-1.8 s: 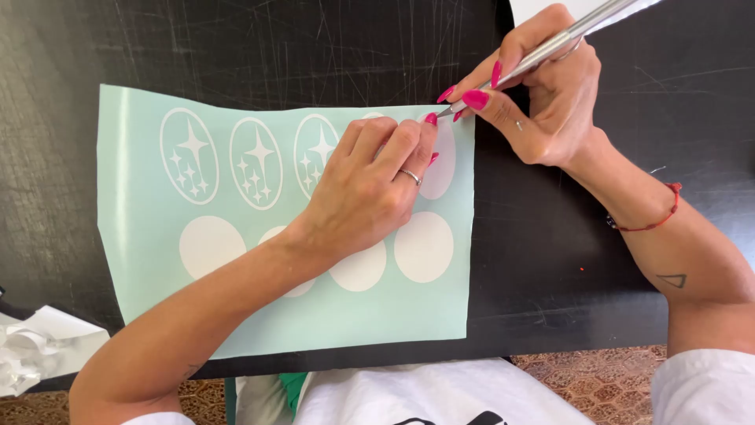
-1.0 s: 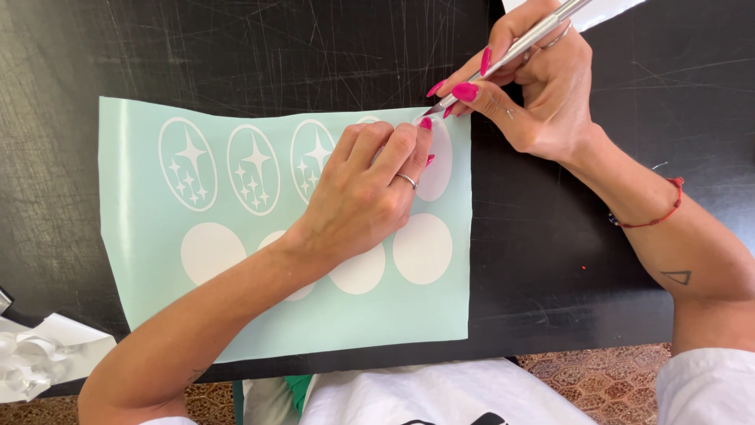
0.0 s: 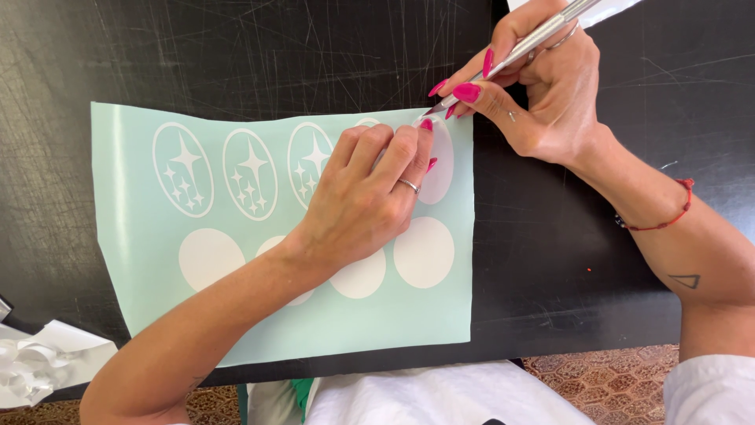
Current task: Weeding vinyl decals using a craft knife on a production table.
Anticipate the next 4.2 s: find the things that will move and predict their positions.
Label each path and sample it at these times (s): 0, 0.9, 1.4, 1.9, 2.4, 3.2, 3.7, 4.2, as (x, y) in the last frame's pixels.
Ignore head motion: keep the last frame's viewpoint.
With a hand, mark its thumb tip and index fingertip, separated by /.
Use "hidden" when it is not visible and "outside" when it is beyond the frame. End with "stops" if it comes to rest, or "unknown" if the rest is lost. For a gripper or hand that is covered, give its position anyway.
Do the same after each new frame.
silver craft knife: (519, 51) (520, 52) (525, 55) (516, 58) (488, 129) (450, 222) (454, 223) (457, 222)
white oval vinyl scrap: (438, 163) (445, 167) (445, 171) (443, 168) (440, 175) (423, 180) (427, 178) (430, 179)
left hand: (415, 145)/(425, 129) (423, 147)/(431, 144) (420, 149)/(435, 145) (421, 148)/(430, 136) (410, 150)/(432, 144) (395, 153)/(417, 146) (403, 144)/(419, 143) (406, 143)/(422, 142)
right hand: (455, 80)/(455, 100) (465, 79)/(504, 69) (481, 63)/(484, 94) (479, 74)/(501, 91) unknown

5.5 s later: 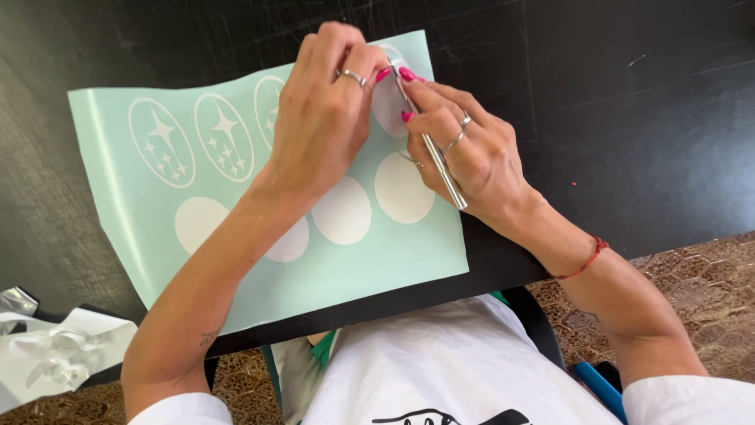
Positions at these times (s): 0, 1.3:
silver craft knife: (426, 136) (448, 39)
mint green decal sheet: (269, 187) (293, 207)
left hand: (367, 60)/(373, 68) (360, 88)/(377, 73)
right hand: (417, 115)/(419, 127) (426, 34)/(410, 39)

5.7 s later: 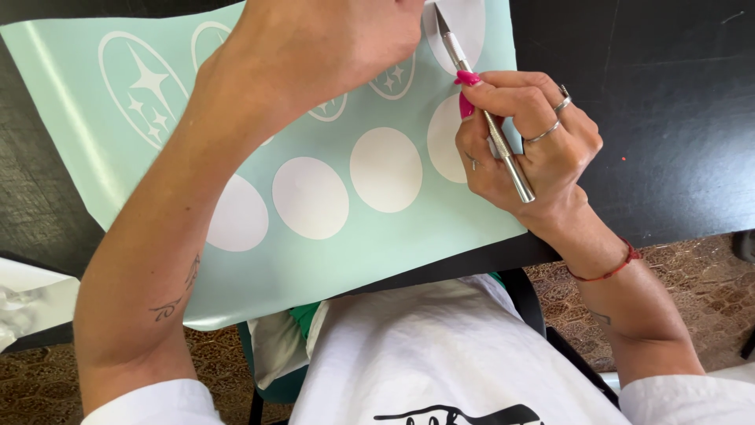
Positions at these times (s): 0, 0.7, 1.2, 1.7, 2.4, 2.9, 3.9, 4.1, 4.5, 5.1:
silver craft knife: (484, 106) (488, 114) (514, 124) outside outside outside outside outside outside outside
white oval vinyl scrap: (458, 29) (475, 31) (478, 25) (468, 29) (458, 32) (458, 19) (464, 15) (463, 17) (463, 9) (450, 6)
left hand: (333, 21)/(366, 24) outside (394, 13)/outside (420, 90)/(459, 38) (404, 95)/(443, 17) (397, 93)/(442, 11) (420, 72)/(454, 31) (426, 72)/(454, 35) (403, 80)/(449, 22) (409, 68)/(439, 21)
right hand: (490, 100)/(472, 95) (495, 113)/(480, 101) (515, 117)/(505, 112) outside outside outside outside outside outside outside

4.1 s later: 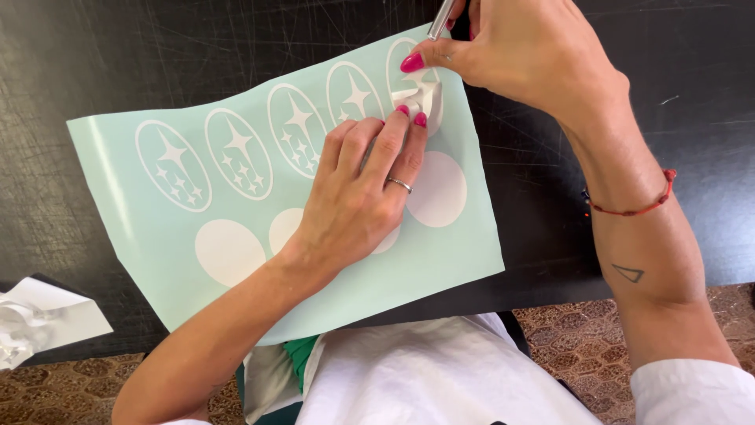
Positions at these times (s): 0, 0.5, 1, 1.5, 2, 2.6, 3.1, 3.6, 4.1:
silver craft knife: (445, 12) outside outside outside outside outside outside stops
white oval vinyl scrap: (422, 106) (423, 99) (412, 98) (411, 95) stops
left hand: (393, 145)/(416, 119) (377, 149)/(412, 109) (380, 141)/(405, 107) (384, 134)/(404, 104) (379, 138)/(406, 105) (375, 141)/(405, 105) (382, 137)/(409, 104) (377, 142)/(407, 101) (392, 136)/(413, 106)
right hand: (409, 60)/(466, 42) outside/(492, 19) (483, 1)/(482, 3) (441, 20)/outside (439, 20)/outside (440, 17)/outside (441, 14)/outside (441, 15)/outside (442, 17)/(482, 5)

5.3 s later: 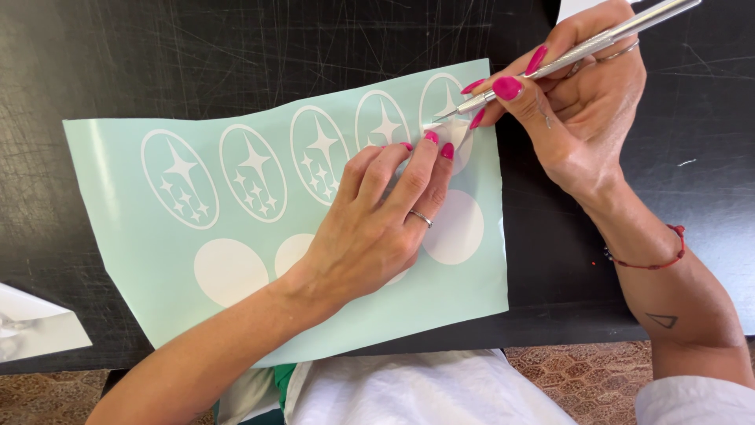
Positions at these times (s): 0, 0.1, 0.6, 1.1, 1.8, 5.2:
silver craft knife: (569, 59) (568, 59) (569, 63) (578, 57) (481, 60) (473, 230)
white oval vinyl scrap: (455, 141) (456, 140) (456, 148) (458, 147) (452, 166) (467, 168)
left hand: (419, 184)/(447, 150) (424, 183)/(447, 152) (432, 194)/(451, 169) (436, 195)/(455, 170) (429, 209)/(448, 183) (373, 141)/(384, 185)
right hand: (500, 70)/(509, 116) (498, 73)/(503, 116) (501, 77)/(496, 112) (526, 65)/(545, 84) (423, 129)/(479, 47) (481, 221)/(459, 234)

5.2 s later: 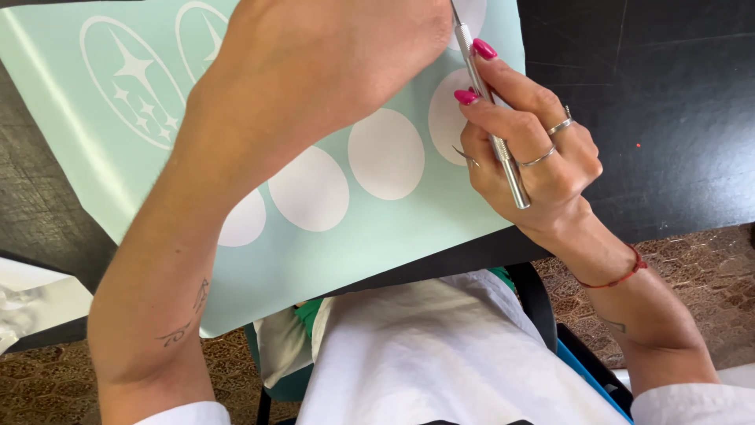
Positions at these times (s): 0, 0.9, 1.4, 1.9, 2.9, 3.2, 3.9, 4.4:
silver craft knife: (486, 100) (489, 96) (497, 117) (500, 116) (495, 134) (498, 119) (511, 129) (514, 125)
white oval vinyl scrap: (470, 18) (472, 16) (477, 16) (491, 13) (504, 13) (508, 13) (500, 6) (525, 9)
left hand: (349, 14)/(368, 55) (353, 6)/(372, 71) (349, 32)/(379, 84) (379, 21)/(401, 75) outside/(471, 23) (449, 12)/(491, 12) (435, 12)/outside (446, 18)/(516, 2)
right hand: (495, 89)/(470, 107) (494, 86)/(467, 101) (506, 107)/(478, 123) (503, 103)/(481, 114) (506, 121)/(478, 127) (509, 112)/(482, 116) (519, 122)/(500, 127) (519, 120)/(503, 121)

